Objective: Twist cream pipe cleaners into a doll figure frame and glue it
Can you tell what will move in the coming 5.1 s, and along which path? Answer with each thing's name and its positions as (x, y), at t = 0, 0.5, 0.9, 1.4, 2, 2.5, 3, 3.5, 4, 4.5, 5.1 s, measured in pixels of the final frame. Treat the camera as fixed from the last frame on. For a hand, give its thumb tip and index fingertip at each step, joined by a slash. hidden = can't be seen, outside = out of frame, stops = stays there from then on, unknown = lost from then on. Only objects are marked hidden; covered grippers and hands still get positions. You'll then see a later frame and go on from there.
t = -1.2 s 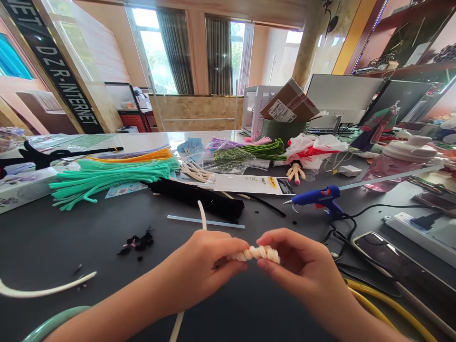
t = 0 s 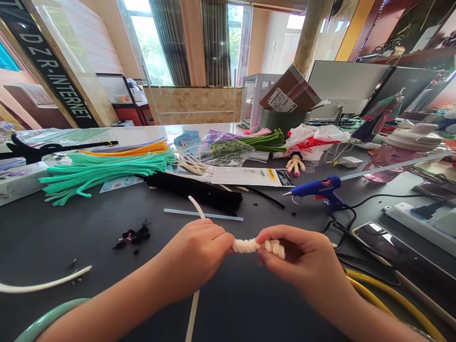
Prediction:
cream pipe cleaner doll frame: (241, 246) (244, 253) (240, 235) (251, 247) (253, 252) (250, 246) (249, 248) (261, 273) (184, 250) (242, 259) (254, 250)
left hand: (230, 240)/(223, 259) (234, 248)/(229, 268) (230, 236)/(225, 254) (246, 254)/(254, 254) (244, 255)/(252, 259) (247, 247)/(246, 256) (244, 248)/(243, 256) (245, 269)/(259, 283) (244, 265)/(248, 280) (247, 259)/(259, 253) (262, 255)/(256, 257)
right hand: (258, 256)/(253, 253) (255, 262)/(250, 264) (259, 237)/(256, 232) (251, 253)/(254, 235) (253, 257)/(250, 254) (255, 257)/(259, 264) (258, 259)/(260, 274) (257, 254)/(267, 265) (260, 258)/(252, 268) (263, 271)/(250, 272) (271, 264)/(250, 266)

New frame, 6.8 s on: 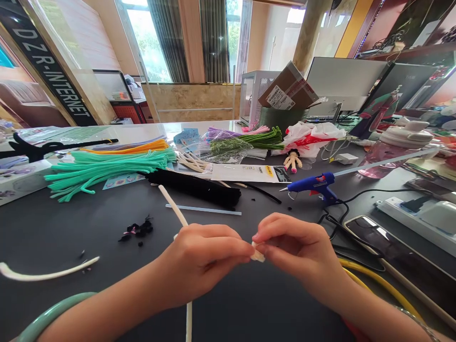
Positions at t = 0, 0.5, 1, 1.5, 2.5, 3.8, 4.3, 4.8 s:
cream pipe cleaner doll frame: (255, 255) (252, 243) (181, 234) (183, 239) (252, 249) (254, 257) (238, 236) (237, 237)
left hand: (243, 253)/(257, 262) (239, 248)/(253, 249) (240, 249)/(248, 253) (245, 245)/(251, 246) (242, 256)/(246, 260) (250, 258)/(253, 260) (238, 247)/(231, 243) (229, 240)/(223, 253)
right hand: (259, 248)/(255, 250) (253, 237)/(247, 237) (253, 240)/(251, 246) (267, 250)/(249, 250) (265, 256)/(261, 275) (257, 260)/(257, 253) (260, 237)/(260, 236) (255, 240)/(254, 239)

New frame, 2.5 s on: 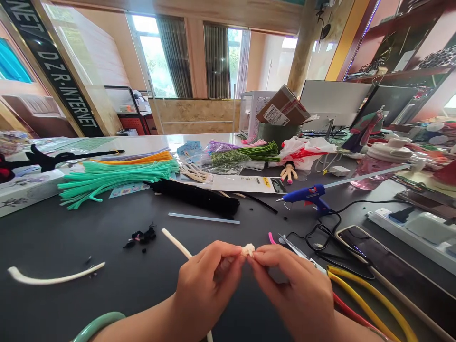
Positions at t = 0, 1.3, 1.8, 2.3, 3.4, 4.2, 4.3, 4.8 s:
cream pipe cleaner doll frame: (247, 251) (249, 258) (235, 241) (235, 243) (238, 255) (233, 246) (233, 249) (246, 249)
left hand: (238, 258)/(242, 261) (245, 258)/(248, 262) (236, 251)/(230, 248) (227, 246)/(222, 259) (238, 256)/(222, 274) (236, 254)/(220, 264) (240, 258)/(228, 261) (244, 256)/(243, 271)
right hand: (258, 256)/(253, 272) (251, 262)/(251, 254) (254, 241)/(254, 240) (250, 244)/(249, 244) (242, 257)/(242, 260) (257, 234)/(249, 239) (254, 239)/(246, 245) (249, 252)/(248, 250)

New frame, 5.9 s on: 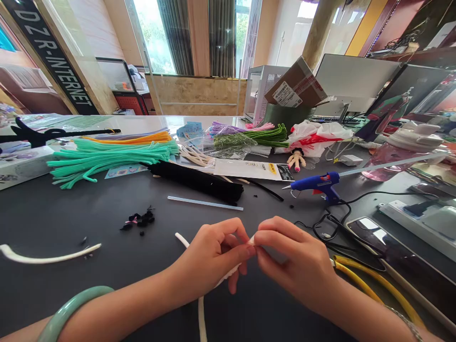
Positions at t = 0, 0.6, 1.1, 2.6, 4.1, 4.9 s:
cream pipe cleaner doll frame: (231, 271) (235, 258) (222, 274) (209, 290) (197, 294) (224, 245)
left hand: (258, 249)/(246, 257) (256, 248)/(248, 256) (255, 236)/(246, 244) (249, 284)/(242, 279) (253, 265)/(248, 273) (242, 234)/(243, 241)
right hand: (261, 241)/(256, 253) (261, 244)/(262, 256) (254, 246)/(254, 250) (253, 274)/(245, 288) (265, 249)/(256, 262) (282, 212)/(276, 214)

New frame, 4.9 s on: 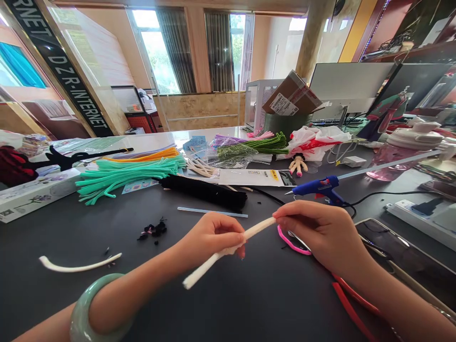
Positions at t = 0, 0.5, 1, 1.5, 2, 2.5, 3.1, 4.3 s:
cream pipe cleaner doll frame: (229, 248) (241, 216) (234, 213) (249, 226) (245, 221) (244, 224) stops
left hand: (245, 237)/(246, 244) (236, 221)/(240, 231) (246, 223)/(250, 231) (262, 238)/(263, 244) (257, 228)/(263, 252) (252, 227)/(258, 245) (247, 221)/(253, 230) (245, 222)/(246, 230)
right hand: (279, 216)/(274, 218) (290, 253)/(270, 253) (253, 293)/(253, 267) (242, 256)/(251, 278) (241, 252)/(255, 278) (242, 261)/(255, 283) (243, 261)/(256, 283) (247, 253)/(259, 279)

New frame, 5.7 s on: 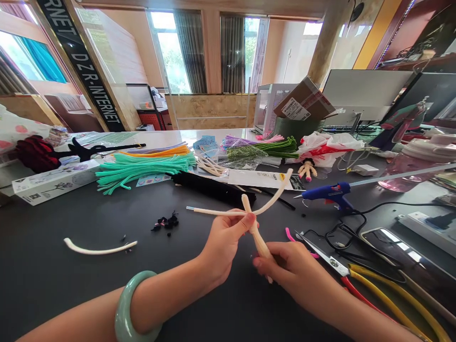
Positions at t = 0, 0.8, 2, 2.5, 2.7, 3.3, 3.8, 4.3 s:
cream pipe cleaner doll frame: (254, 228) (273, 245) (263, 240) (264, 243) (260, 239) (263, 242) (262, 237) (268, 222)
left hand: (261, 214)/(257, 229) (278, 233)/(282, 249) (268, 218)/(262, 237) (273, 224)/(266, 249) (265, 217)/(258, 236) (270, 225)/(264, 247) (263, 216)/(266, 237) (195, 177)/(215, 181)
right hand: (252, 259)/(269, 278) (267, 243)/(263, 245) (256, 256)/(261, 263) (257, 249)/(255, 257) (254, 263)/(254, 253) (252, 256)/(260, 264) (253, 254)/(255, 256) (264, 237)/(257, 229)

